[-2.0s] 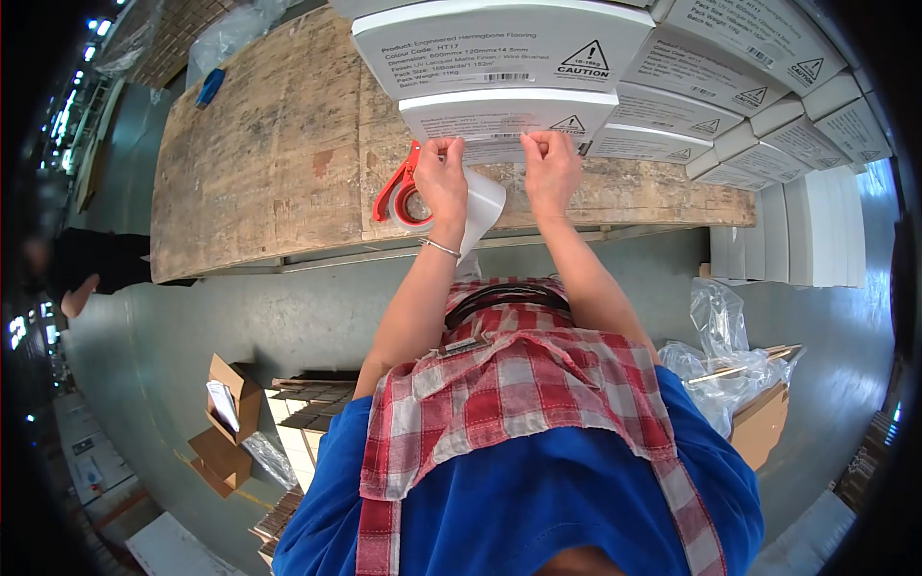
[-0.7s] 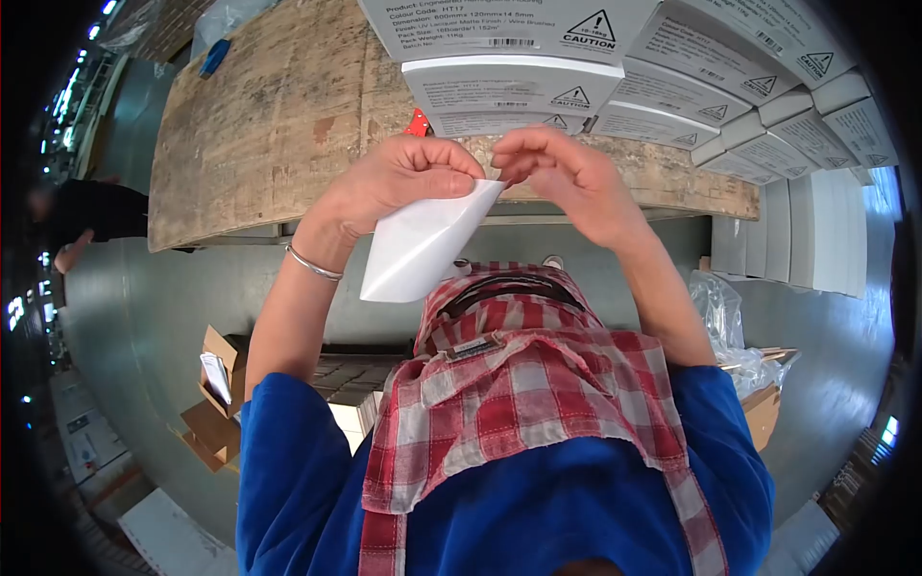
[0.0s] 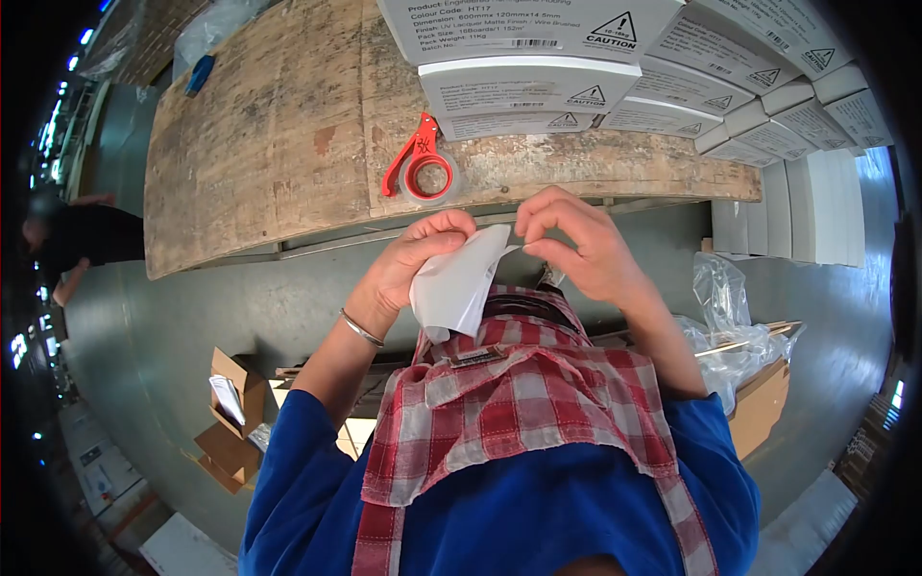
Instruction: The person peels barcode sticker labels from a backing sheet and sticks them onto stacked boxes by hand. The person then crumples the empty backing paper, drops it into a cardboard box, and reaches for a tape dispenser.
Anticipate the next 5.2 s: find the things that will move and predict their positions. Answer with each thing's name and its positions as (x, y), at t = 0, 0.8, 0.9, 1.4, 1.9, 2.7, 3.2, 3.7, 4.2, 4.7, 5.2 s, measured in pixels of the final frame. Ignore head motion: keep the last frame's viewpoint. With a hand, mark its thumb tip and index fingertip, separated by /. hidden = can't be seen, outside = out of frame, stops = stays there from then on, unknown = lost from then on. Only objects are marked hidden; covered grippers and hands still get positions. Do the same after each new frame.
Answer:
white backing sheet: (455, 282) (496, 306) (522, 299) (522, 288) (518, 263) (514, 186) (514, 185) (515, 184) (520, 193) (474, 308) (476, 315)
barcode sticker label: (496, 265) (559, 188) (563, 186) (557, 218) (550, 198) (503, 135) (507, 133) (512, 132) (519, 127) stops
left hand: (459, 242)/(472, 233) (516, 247)/(514, 226) (522, 238)/(513, 222) (491, 215)/(487, 214) (506, 196)/(502, 196) (480, 137)/(475, 141) unknown
right hand: (533, 251)/(536, 241) (624, 180)/(640, 172) (622, 180)/(637, 174) (613, 204)/(619, 197) (591, 200)/(594, 195) (528, 135)/(536, 135) (530, 134)/(538, 135) (548, 132)/(557, 132) (552, 133)/(545, 124) (562, 64)/(537, 62) (586, 23)/(554, 17)

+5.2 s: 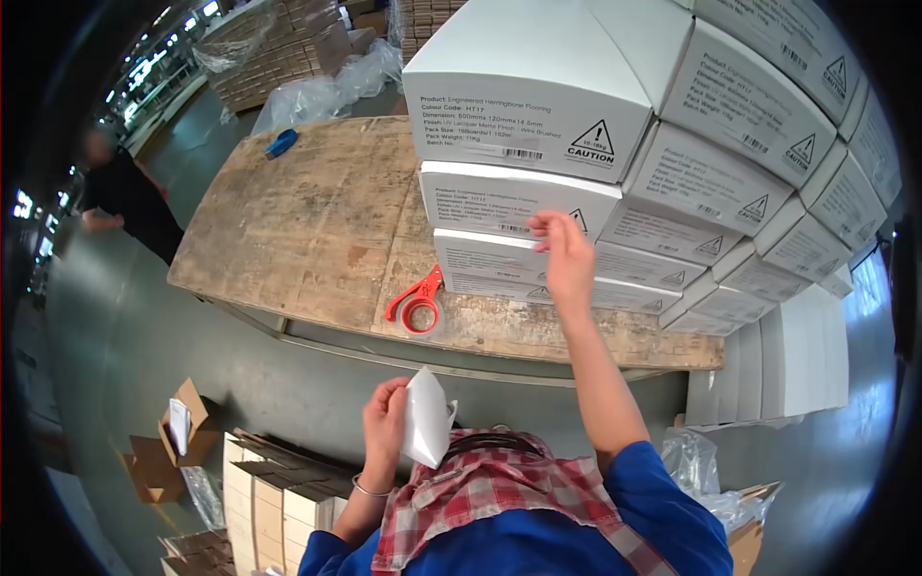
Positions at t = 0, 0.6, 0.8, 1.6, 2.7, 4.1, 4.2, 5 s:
white backing sheet: (425, 418) (436, 411) (451, 415) (403, 402) (310, 283) (277, 340) (276, 353) (250, 377)
left hand: (404, 388)/(410, 383) (426, 356)/(435, 345) (454, 360)/(467, 353) (368, 338)/(381, 332) (124, 340)/(139, 306) (228, 362)/(243, 352) (230, 380)/(236, 376) (247, 378)/(247, 368)
right hand: (540, 218)/(523, 212) (453, 452)/(432, 418) (448, 462)/(429, 440) (788, 198)/(794, 182) (295, 278)/(293, 279) (234, 339)/(234, 339) (231, 343)/(231, 342) (230, 364)/(240, 358)

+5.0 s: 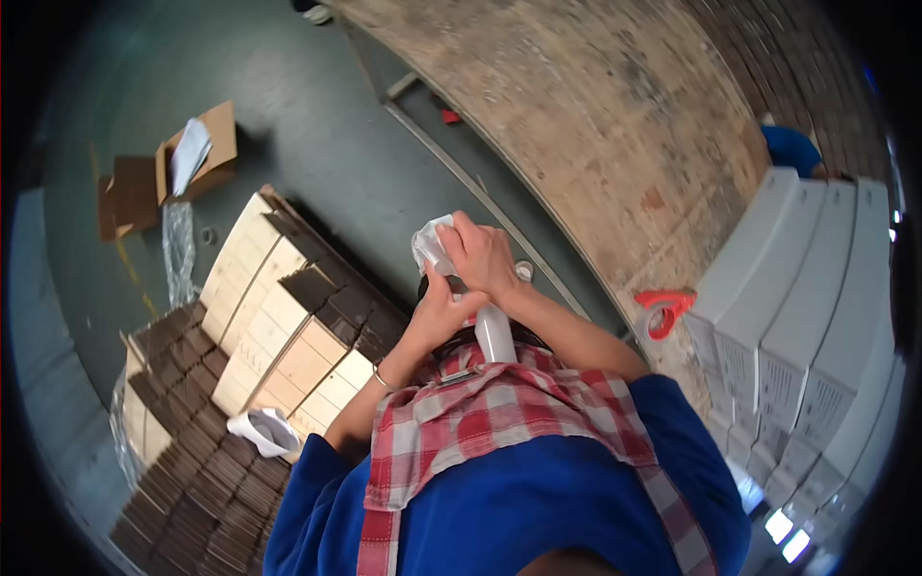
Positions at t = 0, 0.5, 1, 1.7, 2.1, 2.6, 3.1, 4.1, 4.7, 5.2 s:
white backing sheet: (449, 259) (518, 372) (544, 403) (656, 321) (652, 304) (624, 293) (678, 237) hidden hidden hidden
left hand: (470, 286)/(458, 250) (533, 376)/(523, 346) (548, 417)/(535, 403) (554, 408)/(540, 395) unknown
right hand: (437, 234)/(447, 220) (518, 386)/(508, 349) (535, 403)/(535, 388) (660, 327)/(660, 328) (640, 323)/(638, 329) (655, 291)/(654, 296) (698, 277)/(698, 277) (640, 368)/(657, 344) (648, 303)/(658, 294) (651, 308)/(658, 302)

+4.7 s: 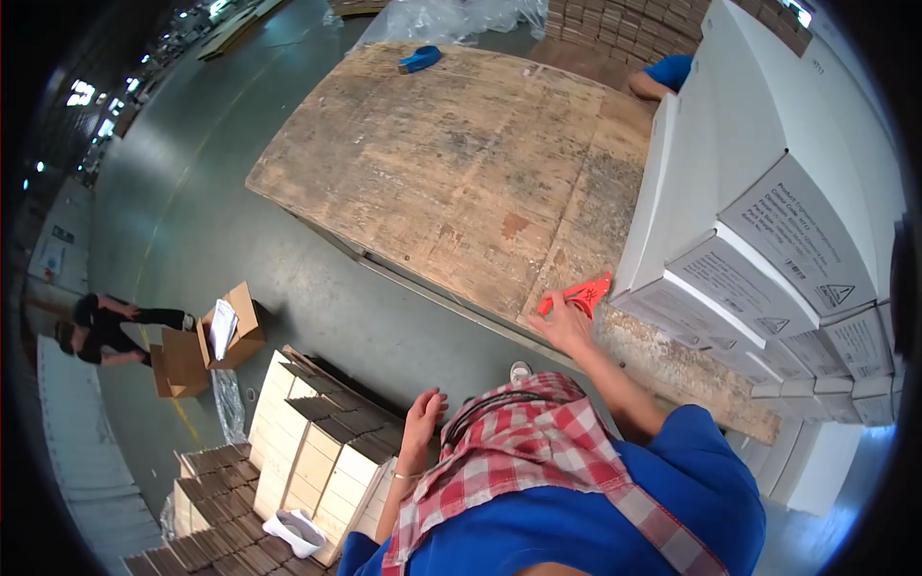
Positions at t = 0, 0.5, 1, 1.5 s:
red tape dispenser: (578, 301) (583, 306) (553, 326) (483, 234)
left hand: (436, 397)/(437, 389) (469, 309)/(473, 302) (557, 273)/(559, 258) (417, 314)/(417, 308)
right hand: (539, 310)/(550, 297) (548, 313)/(553, 304) (523, 335)/(528, 328) (480, 271)/(468, 237)

